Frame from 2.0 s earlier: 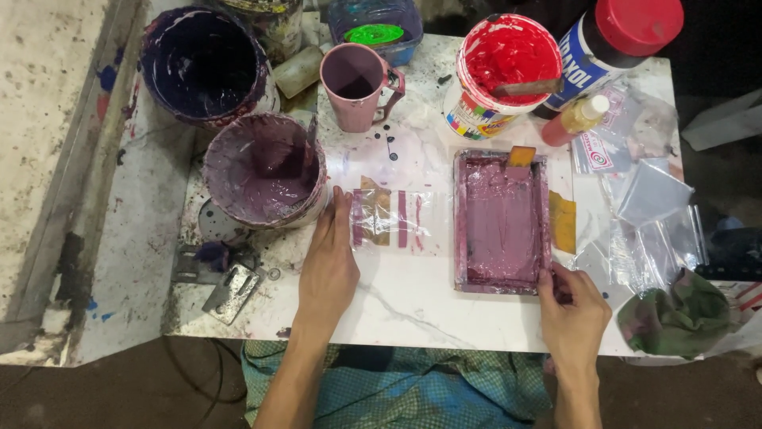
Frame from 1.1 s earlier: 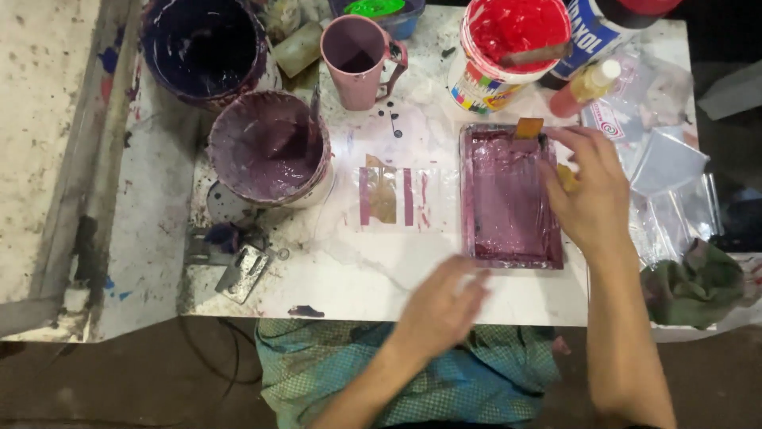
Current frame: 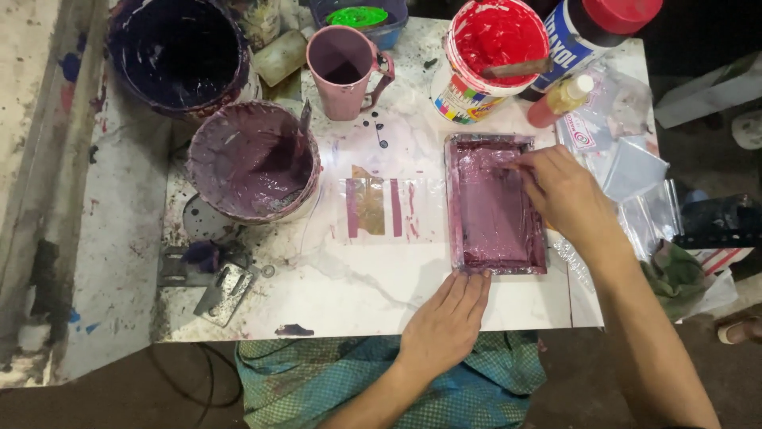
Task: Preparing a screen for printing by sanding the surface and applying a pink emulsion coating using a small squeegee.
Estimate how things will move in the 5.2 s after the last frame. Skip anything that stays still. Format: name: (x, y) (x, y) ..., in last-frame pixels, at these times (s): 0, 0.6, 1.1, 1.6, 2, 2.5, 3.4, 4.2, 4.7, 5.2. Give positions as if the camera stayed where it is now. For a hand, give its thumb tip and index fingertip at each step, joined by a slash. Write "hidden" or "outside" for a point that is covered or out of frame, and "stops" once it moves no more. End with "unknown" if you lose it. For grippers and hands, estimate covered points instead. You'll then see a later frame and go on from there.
small orange squeegee: (507, 168) (489, 180) (493, 225) (496, 249) (490, 186) (492, 179) (506, 240) (497, 205) (509, 214) (512, 140)
right hand: (520, 175)/(519, 164) (517, 202)/(486, 177) (516, 238)/(495, 218) (521, 268)/(497, 250) (511, 202)/(488, 183) (501, 187)/(489, 174) (537, 262)/(509, 244) (516, 213)/(500, 205) (532, 222)/(512, 214) (524, 147)/(518, 110)

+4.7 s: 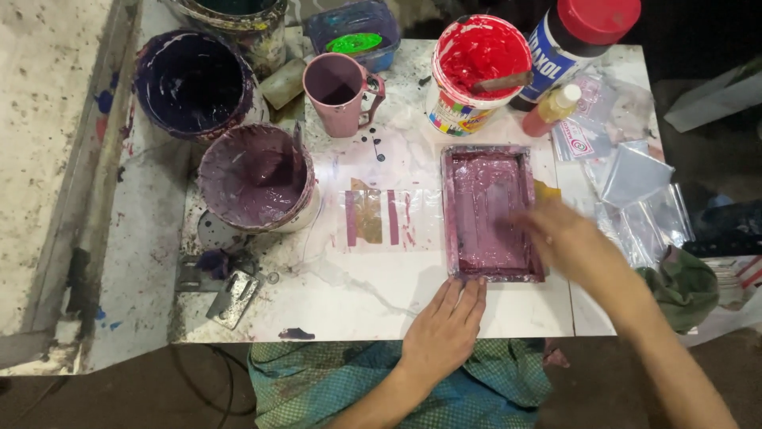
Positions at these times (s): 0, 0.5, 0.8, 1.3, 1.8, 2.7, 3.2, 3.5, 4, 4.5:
pink-stained screen printing frame: (492, 213) (492, 213) (492, 213) (487, 217) (487, 215) (508, 215) (575, 211) (570, 217) (527, 209) (530, 219)
small orange squeegee: (506, 222) (507, 150) (508, 150) (508, 150) (508, 150) (530, 148) (614, 146) (609, 151) (554, 143) (555, 152)
clear plastic sheet with purple stripes: (411, 217) (411, 217) (411, 217) (411, 217) (411, 217) (410, 221) (416, 224) (413, 226) (407, 232) (403, 229)
left hand: (468, 312)/(483, 281) (472, 311)/(485, 281) (487, 320)/(486, 284) (324, 247)/(346, 205) (326, 249)/(341, 202) (336, 253)/(347, 205) (321, 255)/(342, 203) (318, 263)/(338, 213) (332, 250)/(321, 217) (328, 253)/(309, 222)
right hand: (526, 230)/(507, 221) (517, 156)/(509, 121) (537, 208)/(542, 185) (530, 260)/(540, 242) (530, 259)/(539, 241) (545, 257)/(548, 252) (613, 266)/(616, 258) (610, 269)/(612, 262) (572, 253)/(576, 242) (575, 265)/(581, 252)

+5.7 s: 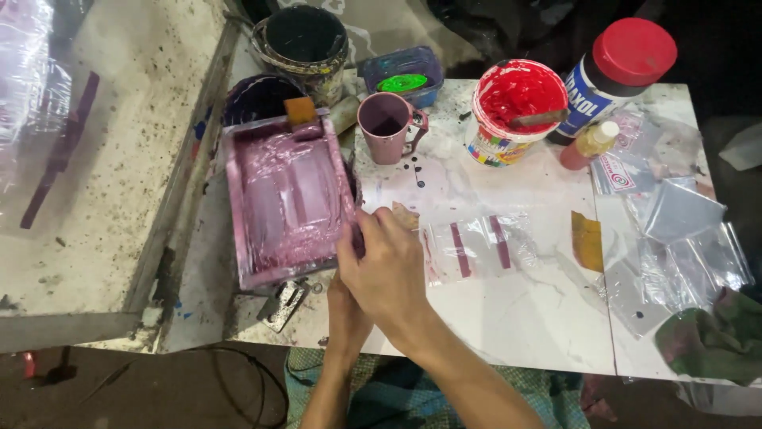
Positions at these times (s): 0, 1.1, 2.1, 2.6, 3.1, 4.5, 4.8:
clear plastic sheet with purple stripes: (450, 250) (473, 269) (227, 174) hidden hidden hidden hidden
dark green cloth: (714, 340) (714, 340) (714, 340) (720, 327) (748, 356) (506, 216) (549, 236)
left hand: (372, 282)/(366, 257) (413, 288)/(420, 261) (212, 124)/(221, 50) (144, 260)/(149, 226) (83, 306)/(97, 264) (415, 298)/(425, 294) (417, 299)/(427, 295)
right hand: (344, 224)/(350, 216) (561, 273)/(561, 265) (620, 318)/(636, 303) (689, 335)/(721, 321) (754, 362)/outside (482, 248)/(503, 204) (505, 259)/(543, 221)

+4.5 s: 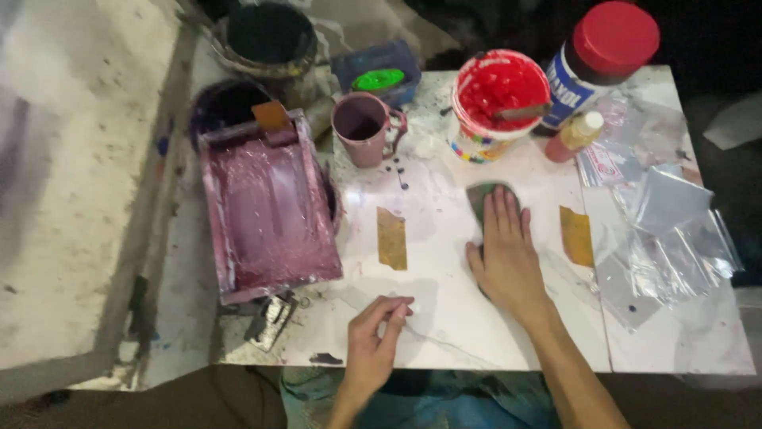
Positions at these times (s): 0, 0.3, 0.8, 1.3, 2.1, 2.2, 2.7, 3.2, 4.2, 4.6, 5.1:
dark green cloth: (492, 214) (535, 234) (455, 287) (439, 252) (433, 230) (419, 223) (396, 207) (466, 291) (585, 340) (542, 292) (365, 282)
left hand: (402, 308)/(412, 303) (403, 309)/(414, 303) (399, 307)/(410, 301) (401, 306)/(412, 300) (394, 305)/(406, 299) (394, 305)/(407, 300) (398, 304)/(409, 300) (395, 303)/(407, 302) (351, 316)/(363, 308) (353, 317)/(367, 307) (319, 333)/(340, 327)
right hand: (468, 249)/(487, 203) (493, 259)/(529, 218) (443, 311)/(449, 257) (436, 255)/(424, 217) (410, 256)/(423, 199) (394, 252)/(398, 195) (373, 237)/(373, 186) (445, 329)/(443, 274) (525, 361)/(578, 321) (498, 329)/(537, 275) (350, 315)/(349, 268)

